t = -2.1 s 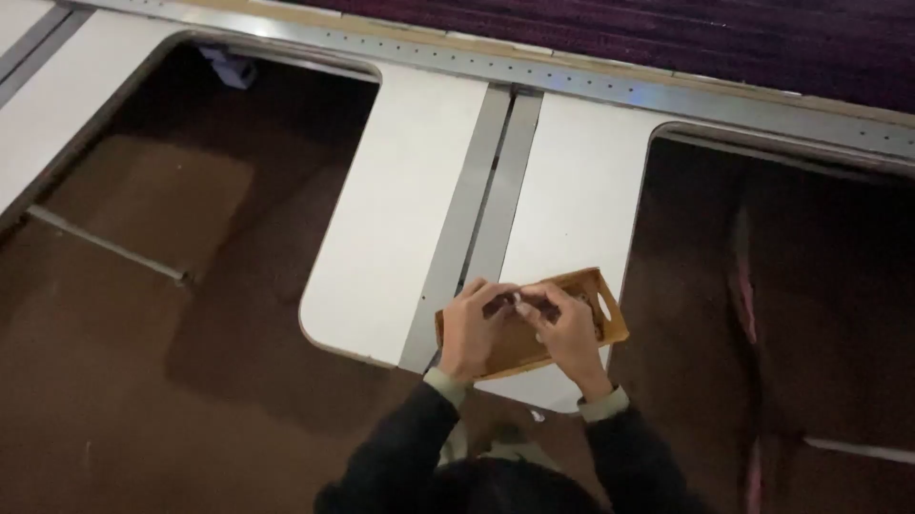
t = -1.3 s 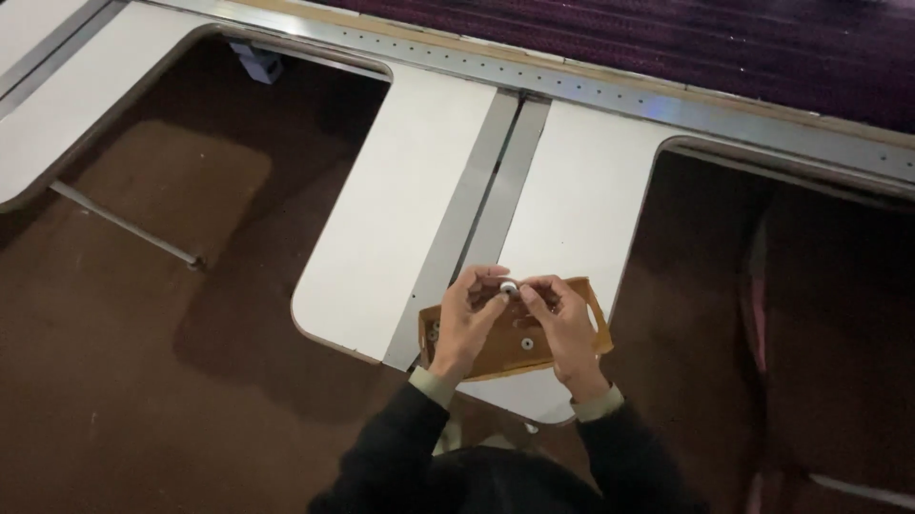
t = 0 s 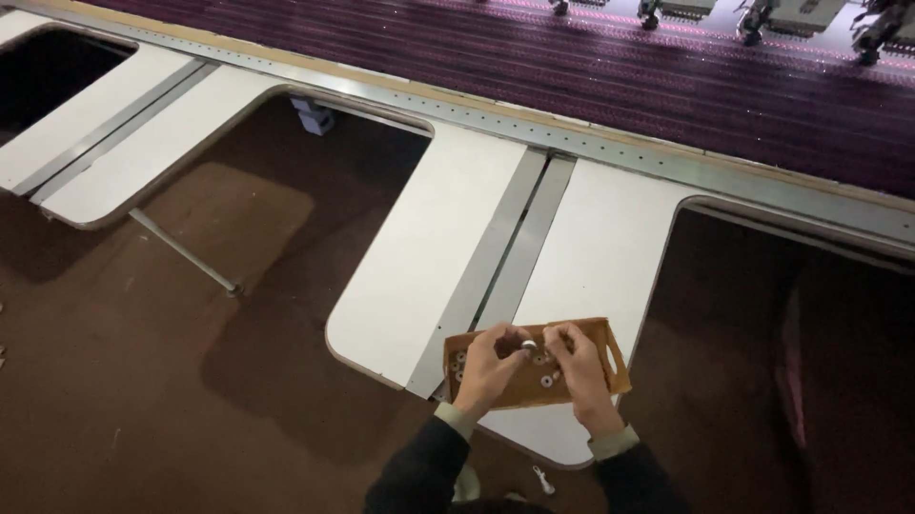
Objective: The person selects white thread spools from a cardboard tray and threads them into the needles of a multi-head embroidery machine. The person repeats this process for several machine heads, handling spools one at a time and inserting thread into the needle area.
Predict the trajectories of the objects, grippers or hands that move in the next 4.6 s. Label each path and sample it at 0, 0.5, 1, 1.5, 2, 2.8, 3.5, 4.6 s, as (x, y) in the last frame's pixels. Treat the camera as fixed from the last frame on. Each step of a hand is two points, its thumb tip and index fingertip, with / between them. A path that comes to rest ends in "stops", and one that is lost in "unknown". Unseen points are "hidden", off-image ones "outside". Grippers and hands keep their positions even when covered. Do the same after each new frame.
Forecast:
white thread bobbin: (529, 346) (539, 344) (517, 335) (505, 331) (511, 340) (507, 333) (492, 331) (519, 337)
left hand: (530, 354)/(533, 339) (545, 353)/(543, 339) (521, 344)/(519, 331) (510, 338)/(507, 328) (526, 354)/(509, 339) (508, 339)/(509, 325) (493, 334)/(494, 325) (518, 342)/(519, 339)
right hand: (545, 326)/(542, 346) (543, 324)/(545, 340) (614, 317)/(629, 309) (672, 323)/(684, 303) (539, 364)/(519, 359) (555, 372)/(544, 332) (732, 330)/(734, 315) (545, 334)/(534, 352)

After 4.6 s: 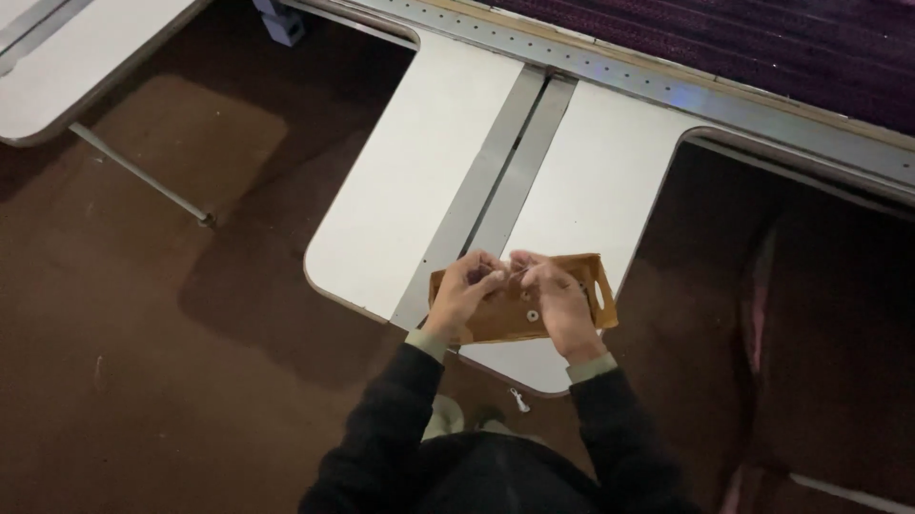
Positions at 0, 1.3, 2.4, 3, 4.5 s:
white thread bobbin: hidden (483, 295) (481, 273) (451, 267) (494, 278)
left hand: (503, 275)/(504, 273) (481, 299)/(484, 289) (488, 280)/(484, 263) (458, 278)/(451, 261) (495, 281)/(496, 272)
right hand: (532, 267)/(519, 286) (551, 286)/(537, 273) (626, 268)/(624, 270) (637, 264)/(639, 248) (506, 309)/(482, 301)

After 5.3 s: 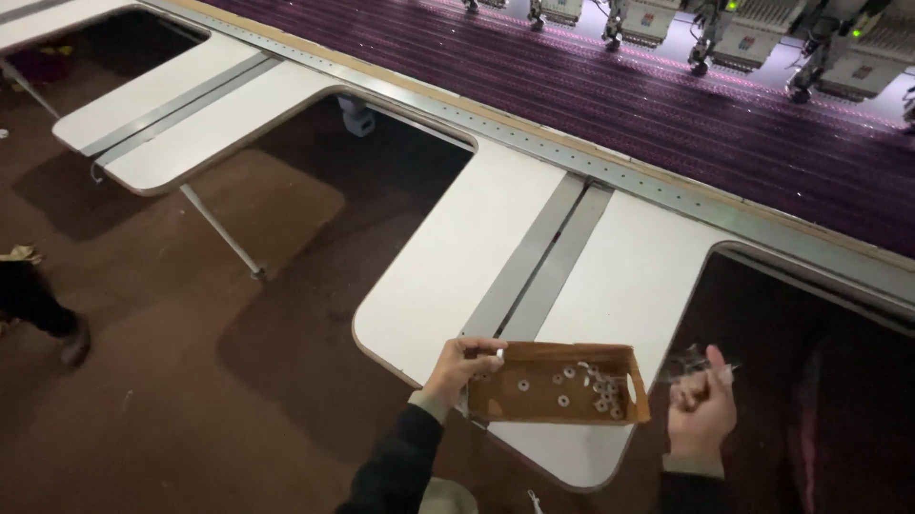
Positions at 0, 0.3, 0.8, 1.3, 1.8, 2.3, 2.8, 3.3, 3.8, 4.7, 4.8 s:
white thread bobbin: (500, 354) (540, 369) hidden hidden hidden hidden hidden hidden hidden hidden hidden
wad of loose white thread: (693, 366) (645, 365) (571, 363) (599, 384) (598, 372) (598, 384) (541, 384) (593, 374) (572, 386) hidden hidden
left hand: (501, 360)/(506, 348) (550, 370)/(544, 369) (546, 403)/(554, 396) (525, 374)/(539, 363) (521, 396)/(519, 396) (527, 382)/(528, 366) (537, 364)/(536, 353) (552, 393)/(554, 388) (551, 406)/(560, 404) (543, 383)/(559, 383) (547, 386)/(555, 387)
right hand: (718, 371)/(712, 347) (535, 401)/(527, 409) (562, 362)/(556, 379) (604, 370)/(587, 365) (587, 372)/(576, 359) (598, 370)/(594, 384) (530, 391)/(519, 380) (602, 365)/(585, 368) (566, 383)/(565, 402) (555, 385)/(556, 400) (553, 392)/(553, 400)

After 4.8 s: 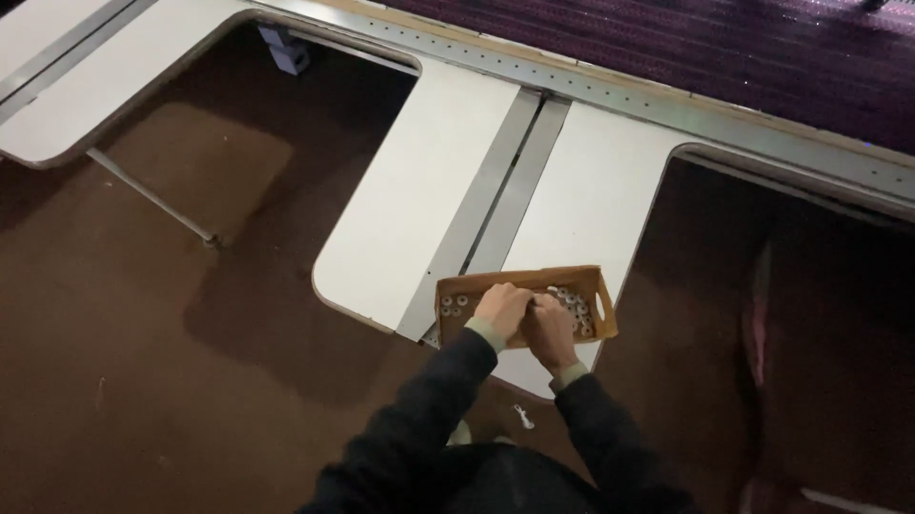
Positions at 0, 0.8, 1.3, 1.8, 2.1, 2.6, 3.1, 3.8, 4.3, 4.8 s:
white thread bobbin: hidden hidden (502, 302) (488, 277) (506, 276) (502, 277) (490, 279) stops
wad of loose white thread: hidden (573, 307) (542, 293) (653, 285) (511, 299) (512, 286) (520, 269) (559, 293) (531, 304) (508, 306)
left hand: (518, 307)/(526, 307) (471, 314)/(473, 314) (499, 304)/(505, 294) (494, 285)/(492, 269) (510, 288)/(511, 271) (506, 290)/(505, 270) (497, 288)/(495, 271) (492, 288)/(493, 273) stops
right hand: (524, 312)/(526, 319) (562, 320)/(573, 326) (520, 318)/(524, 274) (643, 281)/(648, 260) (503, 318)/(496, 299) (493, 308)/(497, 276) (539, 279)/(544, 260) (581, 302)/(548, 293) (519, 323)/(518, 312) (493, 304)/(489, 312)

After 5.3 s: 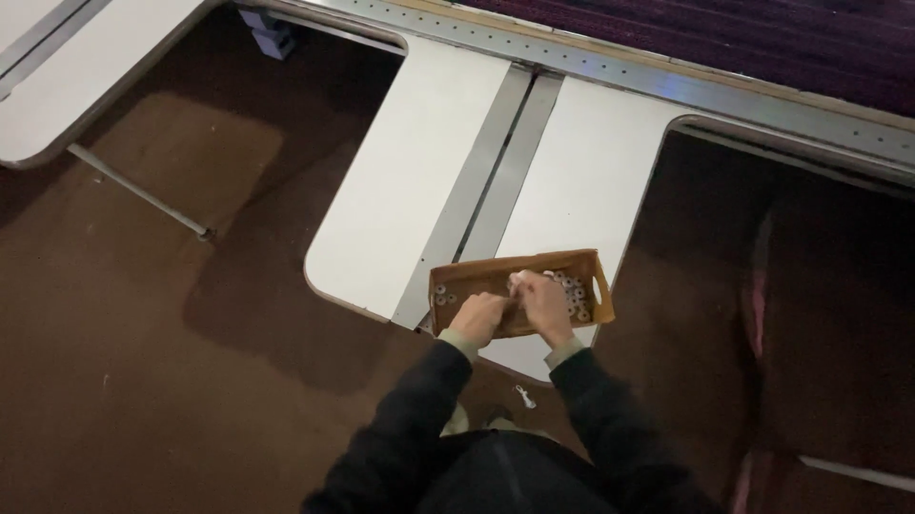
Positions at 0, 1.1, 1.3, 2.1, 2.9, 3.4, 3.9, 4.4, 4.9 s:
white thread bobbin: hidden hidden hidden (514, 266) (499, 266) (484, 261) (481, 258) (495, 263) (480, 263)
wad of loose white thread: (516, 280) (565, 282) (580, 275) (547, 258) (551, 248) (616, 244) (669, 231) (709, 260) (705, 262)
left hand: (499, 320)/(507, 318) (471, 299)/(481, 291) (460, 307)/(467, 310) (517, 275)/(513, 256) (504, 276)/(501, 257) (490, 268)/(487, 253) (487, 268)/(484, 251) (499, 275)/(495, 257) (487, 273)/(485, 256)
right hand: (509, 275)/(509, 295) (560, 287)/(567, 302) (566, 282)/(578, 297) (522, 262)/(518, 257) (543, 243)/(536, 228) (588, 248)/(591, 218) (665, 225)/(667, 209) (710, 242)/(710, 238) (704, 256)/(713, 242)

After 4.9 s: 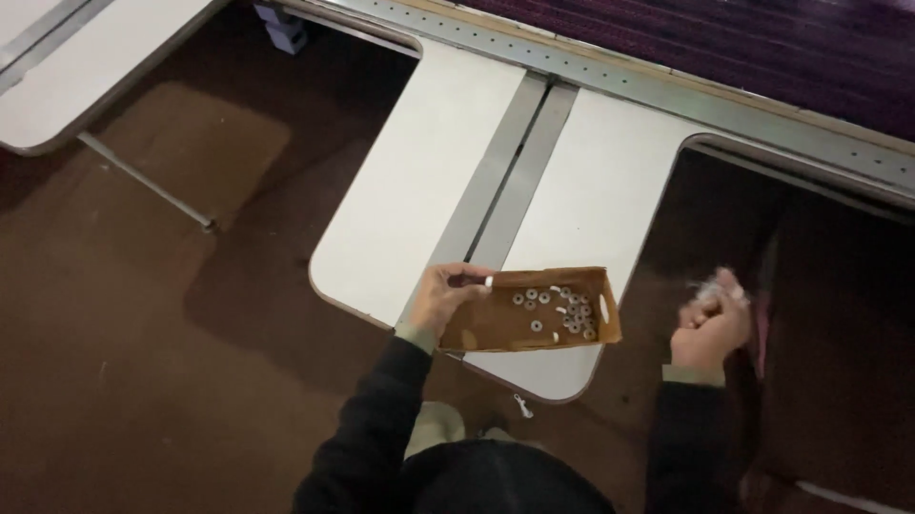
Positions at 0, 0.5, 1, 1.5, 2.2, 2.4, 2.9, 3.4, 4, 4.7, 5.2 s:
white thread bobbin: (489, 281) (487, 281) (493, 285) (520, 296) (513, 294) hidden hidden hidden hidden hidden hidden
wad of loose white thread: (718, 291) (669, 275) (606, 283) (510, 327) (531, 318) (568, 284) (560, 287) (579, 297) (572, 292) (552, 280) (542, 284)
left hand: (495, 293)/(494, 274) (491, 291)/(489, 271) (495, 296)/(495, 279) (522, 309)/(526, 288) (525, 303)/(520, 292) (537, 307)/(537, 306) (504, 302)/(504, 298) (461, 309)/(463, 313) (460, 315)/(463, 308) (524, 295)/(521, 280) (528, 294)/(526, 279)
right hand: (717, 285)/(726, 271) (680, 279)/(680, 254) (617, 289)/(614, 273) (511, 335)/(518, 352) (522, 320)/(526, 338) (576, 273)/(561, 296) (551, 279)/(551, 303) (571, 285)/(564, 314) (567, 297)/(549, 292) (551, 277)/(553, 296) (531, 276)/(528, 295)

